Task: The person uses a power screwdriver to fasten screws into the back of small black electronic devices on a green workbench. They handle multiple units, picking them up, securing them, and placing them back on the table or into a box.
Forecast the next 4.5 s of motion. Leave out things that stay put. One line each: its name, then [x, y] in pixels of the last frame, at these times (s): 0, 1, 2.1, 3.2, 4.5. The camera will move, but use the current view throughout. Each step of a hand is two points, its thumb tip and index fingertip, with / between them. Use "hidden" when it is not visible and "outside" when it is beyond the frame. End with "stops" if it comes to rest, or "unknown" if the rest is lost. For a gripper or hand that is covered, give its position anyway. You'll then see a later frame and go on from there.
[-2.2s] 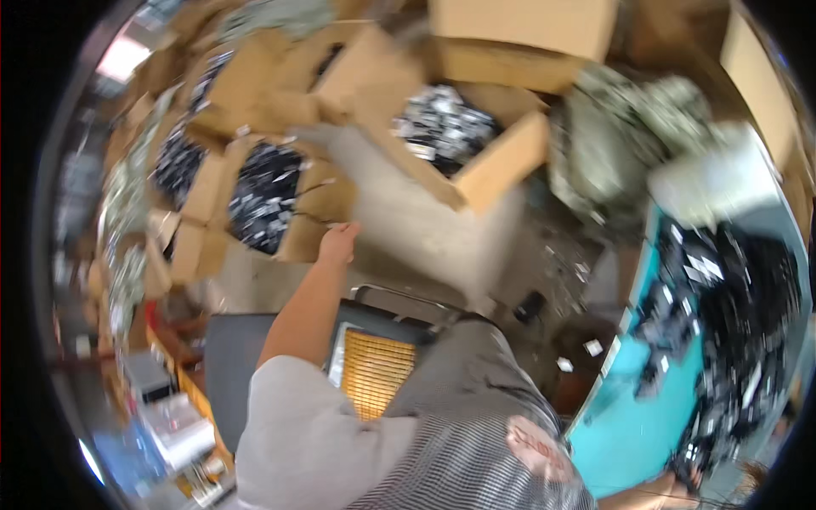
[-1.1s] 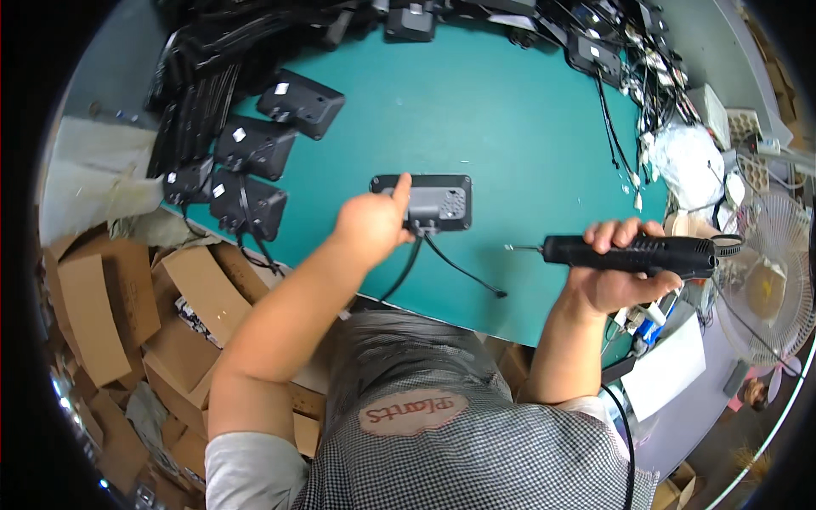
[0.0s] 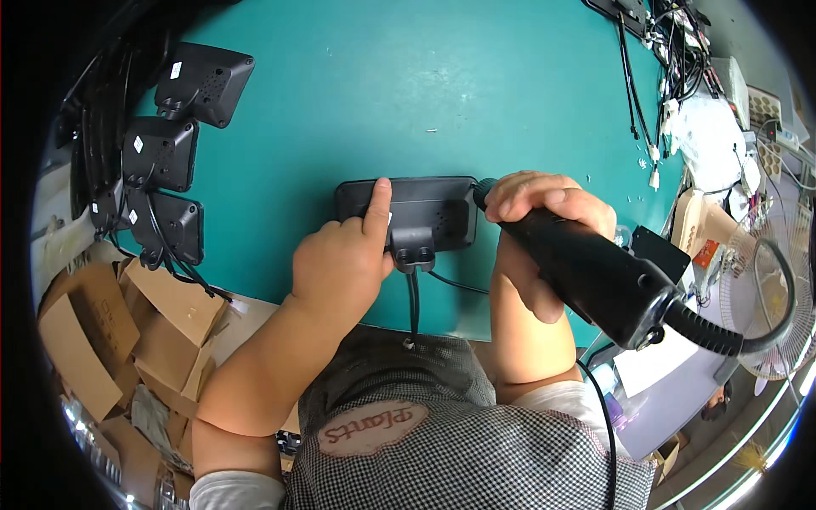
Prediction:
black power screwdriver: [576, 265] [578, 281] [590, 339] [570, 330] [556, 311]
left hand: [379, 262]/[385, 181] [355, 232]/[422, 217] [408, 247]/[391, 202] [340, 230]/[383, 206] [387, 310]/[389, 297]
right hand: [541, 341]/[564, 197] [670, 356]/[653, 231] [616, 421]/[638, 317] [622, 414]/[623, 308] [649, 367]/[606, 266]

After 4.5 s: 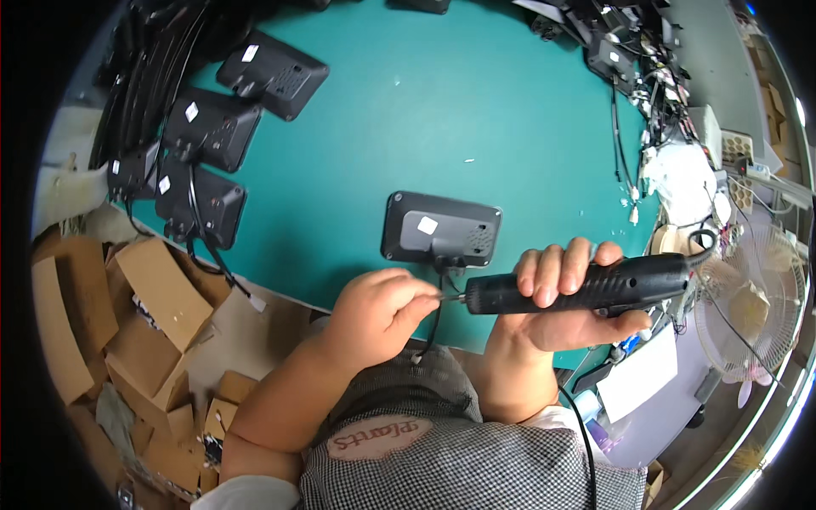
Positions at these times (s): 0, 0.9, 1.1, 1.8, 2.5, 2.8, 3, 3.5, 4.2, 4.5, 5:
black power screwdriver: [578, 287] [488, 241] [479, 248] [612, 273] [603, 291] [572, 318] [566, 325] [512, 331] [429, 348] [468, 316] [652, 335]
black monitor unit with cables: [441, 229] [430, 229] [424, 229] [443, 234] [443, 234] [443, 234] [443, 234] [440, 231] [442, 229] [443, 228] [496, 234]
small silver screw: [469, 161] [469, 161] [469, 161] [473, 161] [447, 236] [433, 277] [423, 307] [383, 288] hidden hidden hidden
left hand: [430, 302]/[430, 293] [406, 261]/[415, 228] [402, 261]/[413, 229] [467, 165]/[466, 155] [437, 259]/[442, 257] [418, 295]/[430, 302] [413, 297]/[428, 311] [391, 242]/[407, 223] [398, 239]/[414, 226] [403, 247]/[421, 228] [467, 263]/[481, 227]
right hand: [646, 327]/[611, 246] [500, 327]/[486, 183] [454, 323]/[457, 185] [656, 336]/[655, 245] [667, 333]/[656, 272] [653, 367]/[627, 285] [647, 376]/[624, 290] [572, 406]/[551, 300] [422, 408]/[421, 303] [469, 372]/[473, 269] [675, 378]/[678, 304]

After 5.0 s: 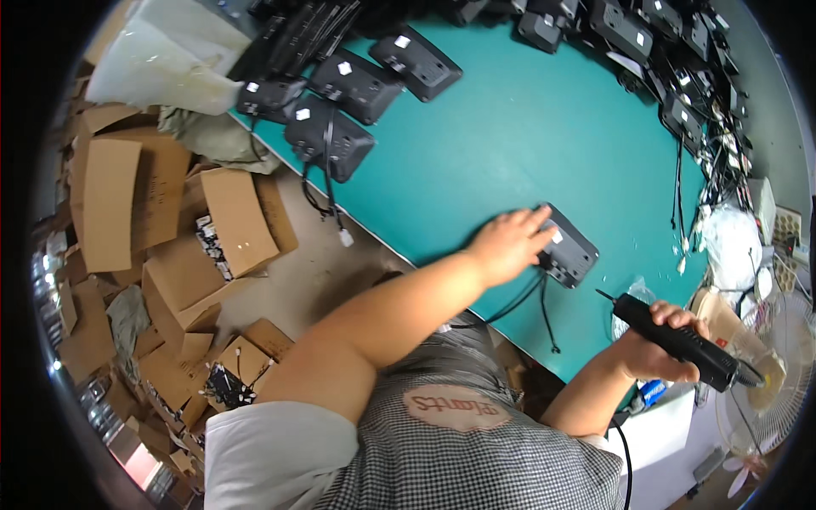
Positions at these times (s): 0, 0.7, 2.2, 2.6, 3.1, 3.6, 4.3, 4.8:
black power screwdriver: [673, 342] [676, 334] [679, 431] [688, 419] [693, 412] [709, 351] [680, 266] [662, 196]
black monitor unit with cables: [356, 85] [359, 86] [531, 149] stops
black monitor unit with cables: [329, 136] [336, 146] [520, 208] stops
left hand: [532, 258]/[551, 230] [343, 126]/[339, 70] [617, 324]/[623, 320] [628, 317]/[621, 315] [643, 331]/[641, 329] [618, 288]/[620, 290] [570, 234]/[572, 240] [528, 194]/[539, 144]
right hand: [687, 387]/[699, 318] [691, 361]/[691, 310] [677, 458]/[687, 420] [688, 442]/[697, 409] [697, 440]/[707, 402] [722, 399]/[739, 339] [720, 317]/[716, 242] [688, 253]/[691, 176]

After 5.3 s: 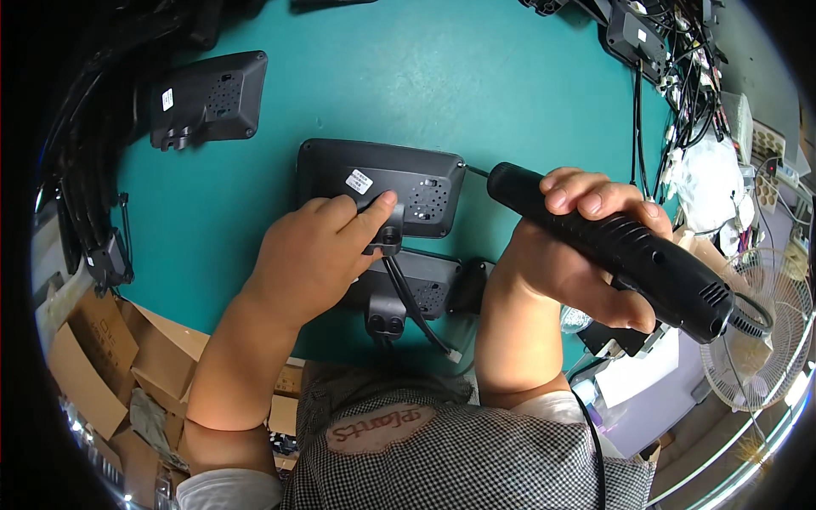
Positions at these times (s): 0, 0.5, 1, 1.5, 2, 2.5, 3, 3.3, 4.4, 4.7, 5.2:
black power screwdriver: [608, 247] [591, 288] [598, 276] [614, 231] [621, 236] [617, 230] [615, 214] [617, 217] [602, 239] [648, 263] [605, 339]
left hand: [362, 260]/[392, 199] [368, 259]/[391, 200] [366, 262]/[395, 199] [365, 261]/[393, 199] [364, 259]/[393, 199] [368, 257]/[392, 200] [363, 258]/[394, 197] [363, 259]/[394, 198] [366, 254]/[394, 198] [334, 245]/[371, 217] [328, 255]/[431, 241]
right hand: [631, 351]/[661, 203] [546, 401]/[620, 204] [541, 394]/[610, 176] [638, 351]/[649, 167] [658, 358]/[676, 186] [665, 349]/[670, 182] [672, 323]/[664, 163] [673, 327]/[666, 165] [610, 327]/[619, 163] [710, 348]/[727, 237] [681, 407]/[706, 308]

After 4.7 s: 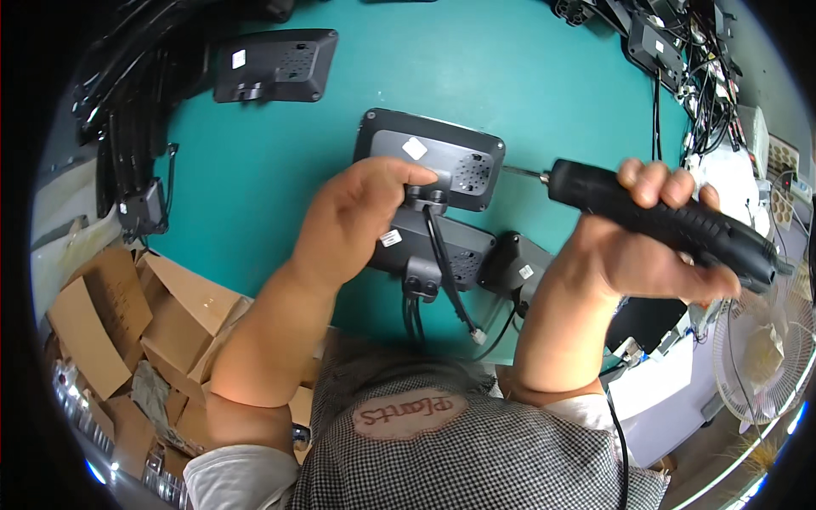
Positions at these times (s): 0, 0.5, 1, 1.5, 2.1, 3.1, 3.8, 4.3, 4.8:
black power screwdriver: [663, 222] [630, 270] [644, 279] [647, 294] [589, 279] [588, 257] [588, 214] [501, 103] [450, 108]
handful of small silver screws: hidden [434, 258] hidden hidden hidden [373, 237] hidden hidden hidden
left hand: [396, 183]/[423, 177] [392, 188]/[477, 196] [446, 232]/[452, 243] [479, 270]/[475, 256] [416, 189]/[412, 152] [325, 178]/[408, 167] [384, 218]/[397, 235] [380, 179]/[364, 144] [384, 181]/[367, 145]
right hand: [725, 308]/[726, 190] [703, 356]/[710, 222] [714, 358]/[724, 242] [716, 368]/[728, 261] [596, 358]/[618, 232] [690, 358]/[676, 191] [716, 297]/[669, 135] [595, 231]/[516, 17] [484, 240]/[453, 20]

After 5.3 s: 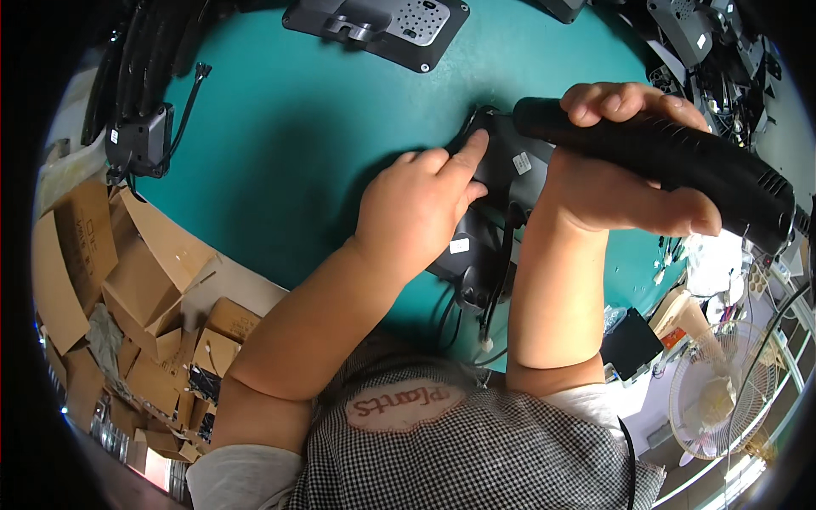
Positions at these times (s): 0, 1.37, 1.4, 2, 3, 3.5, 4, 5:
black power screwdriver: [654, 161] [648, 147] [646, 144] [645, 264] [642, 279] [643, 272] [641, 280] [596, 290]
black monitor unit with cables: [513, 163] [515, 164] [512, 164] [512, 182] [512, 182] [512, 182] [512, 182] [507, 167]
left hand: [476, 194]/[482, 139] [480, 187]/[479, 137] [482, 185]/[478, 136] [427, 199]/[496, 180] [379, 180]/[483, 185] [459, 239]/[473, 232] [466, 247]/[474, 244] [433, 183]/[483, 160]
right hand: [690, 280]/[671, 95] [697, 249]/[650, 96] [708, 238]/[658, 99] [707, 342]/[711, 234] [703, 354]/[711, 249] [703, 344]/[705, 241] [708, 353]/[711, 251] [613, 397]/[634, 251]

